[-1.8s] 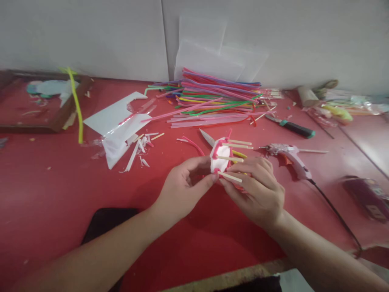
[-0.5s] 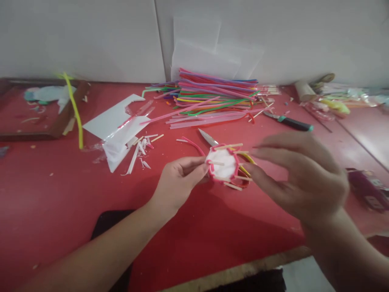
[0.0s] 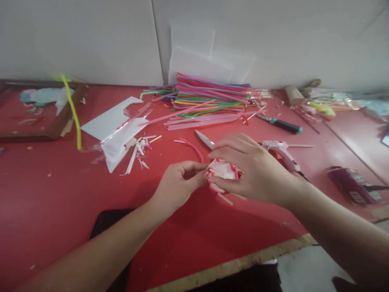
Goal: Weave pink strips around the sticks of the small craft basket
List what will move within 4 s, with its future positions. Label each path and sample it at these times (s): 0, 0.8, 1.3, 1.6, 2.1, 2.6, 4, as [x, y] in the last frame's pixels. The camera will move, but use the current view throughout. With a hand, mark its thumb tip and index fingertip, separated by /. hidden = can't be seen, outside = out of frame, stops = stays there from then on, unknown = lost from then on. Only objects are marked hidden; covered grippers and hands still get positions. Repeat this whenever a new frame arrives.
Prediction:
small craft basket with wooden sticks and pink rim: [222, 174] [222, 207] [221, 221] [229, 229] [232, 242] [209, 148] [206, 162]
left hand: [212, 172]/[211, 169] [217, 184]/[221, 182] [222, 207]/[217, 196] [226, 209]/[220, 201] [227, 216]/[221, 208] [180, 142]/[202, 152] [207, 164]/[202, 168]
right hand: [213, 176]/[210, 161] [227, 182]/[230, 189] [234, 198]/[233, 206] [231, 196]/[230, 204] [230, 198]/[230, 206] [230, 148]/[233, 152] [230, 167]/[228, 171]

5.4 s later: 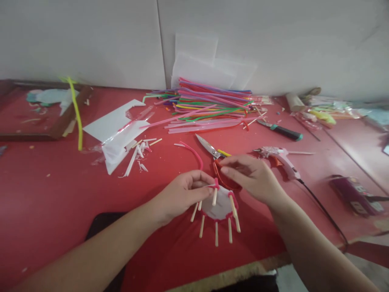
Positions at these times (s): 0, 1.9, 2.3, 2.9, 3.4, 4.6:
small craft basket with wooden sticks and pink rim: [217, 204] [216, 196] [216, 198] [214, 202] [211, 176] [200, 179]
scissors with yellow and red handles: [218, 156] hidden [270, 192] [264, 188] hidden [261, 193]
left hand: [218, 189]/[214, 187] [211, 181]/[215, 180] [210, 182]/[214, 183] [211, 179]/[213, 181] [199, 169]/[200, 155] [205, 174]/[198, 158]

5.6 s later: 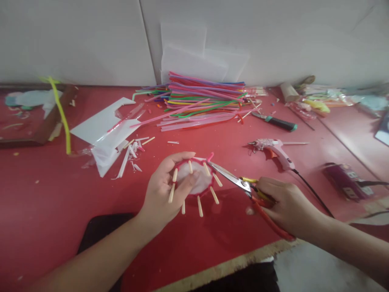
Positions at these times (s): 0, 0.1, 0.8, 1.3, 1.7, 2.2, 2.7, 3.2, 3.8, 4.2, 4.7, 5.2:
small craft basket with wooden sticks and pink rim: [193, 178] [193, 178] [191, 175] [202, 187] [201, 191] [205, 209] [202, 226] [196, 233] [208, 201] [208, 204] [208, 197] [201, 171]
scissors with yellow and red handles: [249, 188] [249, 188] [247, 173] [225, 172] [230, 173] stops
tiny pink strip offcut: hidden hidden [214, 125] [214, 125] [214, 125] [214, 125] [214, 125] [214, 125] [212, 127] [213, 123] [181, 140] [172, 146]
left hand: [199, 172]/[193, 158] [199, 173]/[193, 158] [196, 166]/[189, 154] [208, 179]/[202, 164] [209, 184]/[206, 167] [215, 201]/[214, 174] [214, 219]/[219, 184] [212, 229]/[221, 199] [210, 199]/[214, 176] [210, 203]/[216, 179] [207, 201]/[212, 173] [196, 176]/[200, 150]
right hand: [244, 203]/[265, 204] [244, 204]/[266, 205] [242, 187]/[260, 189] [227, 175]/[219, 172] [215, 177]/[212, 178] [222, 197]/[217, 198] [223, 218]/[226, 206] [218, 226]/[221, 210] [215, 127]/[213, 131] [217, 124]/[214, 126] [188, 140]/[183, 141] [228, 155]/[220, 152]

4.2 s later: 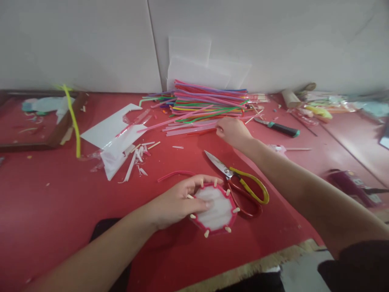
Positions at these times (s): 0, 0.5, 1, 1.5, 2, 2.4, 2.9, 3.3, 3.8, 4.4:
small craft basket with wooden sticks and pink rim: [214, 208] [213, 202] [206, 176] [228, 164] [228, 172] [225, 189] [212, 170] [213, 175] [218, 187] [213, 178]
tiny pink strip offcut: [217, 128] [186, 145] [177, 151] stops
left hand: [216, 208]/[221, 184] [213, 206]/[217, 178] [202, 180]/[205, 155] [222, 164]/[224, 140] [210, 146]/[217, 154] [214, 180]/[214, 177] [201, 170]/[199, 165] [201, 178]/[202, 164] [208, 182]/[210, 178] [204, 177]/[205, 172]
right hand: [220, 129]/[218, 131] [193, 145]/[188, 145] [233, 160]/[224, 157] [240, 158]/[239, 154] [244, 163]/[241, 160] [239, 173]/[231, 167] [231, 165]/[228, 164] [228, 172]/[225, 174] [230, 169]/[226, 171] [229, 171]/[227, 176]

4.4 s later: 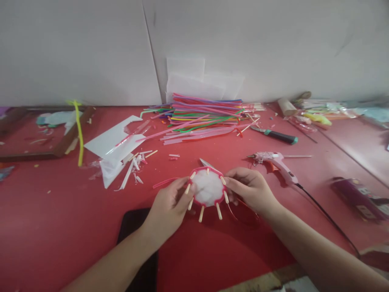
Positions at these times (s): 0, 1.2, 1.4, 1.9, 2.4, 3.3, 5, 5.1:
small craft basket with wooden sticks and pink rim: [207, 187] [207, 182] [192, 171] [178, 160] [184, 163] [190, 171] stops
scissors with yellow and red handles: [207, 165] [207, 165] [207, 165] [222, 178] [206, 153] [201, 154] stops
left hand: [197, 185]/[200, 180] [196, 184]/[199, 175] [182, 177]/[178, 176] [167, 172]/[161, 171] [176, 175]/[167, 172] [183, 177]/[173, 174] stops
right hand: [222, 179]/[221, 184] [222, 174]/[219, 177] [225, 174]/[224, 171] [230, 189]/[222, 176] [209, 145]/[198, 145] [178, 122]/[179, 116] [199, 120]/[198, 115] [202, 120]/[201, 115]

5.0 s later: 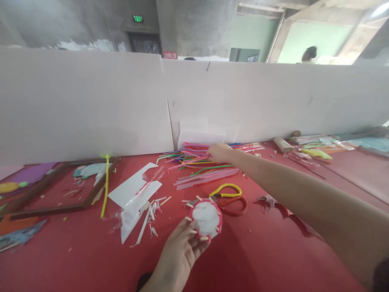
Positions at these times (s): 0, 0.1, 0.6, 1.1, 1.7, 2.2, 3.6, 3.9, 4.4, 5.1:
small craft basket with wooden sticks and pink rim: [206, 219] [207, 218] [206, 219] [205, 219] [205, 218] [202, 216] [215, 233] [206, 223] [205, 220] [207, 228]
long pink strip: hidden hidden hidden hidden [230, 149] [246, 168] [255, 231] [256, 236] [247, 229] [241, 242]
left hand: [200, 229]/[190, 224] [199, 228]/[190, 223] [200, 229]/[188, 223] [199, 230]/[189, 223] [198, 228]/[188, 224] [198, 225]/[186, 221] [203, 251]/[203, 215] [191, 217]/[200, 212] [187, 213]/[197, 208] [224, 250]/[198, 209]
right hand: [209, 162]/[208, 157] [212, 162]/[210, 157] [206, 163]/[205, 158] [205, 154]/[206, 149] [210, 143]/[211, 142] [211, 151]/[210, 160] [240, 216]/[236, 215] [240, 220]/[243, 224] [234, 227]/[236, 235] [230, 241]/[229, 248]

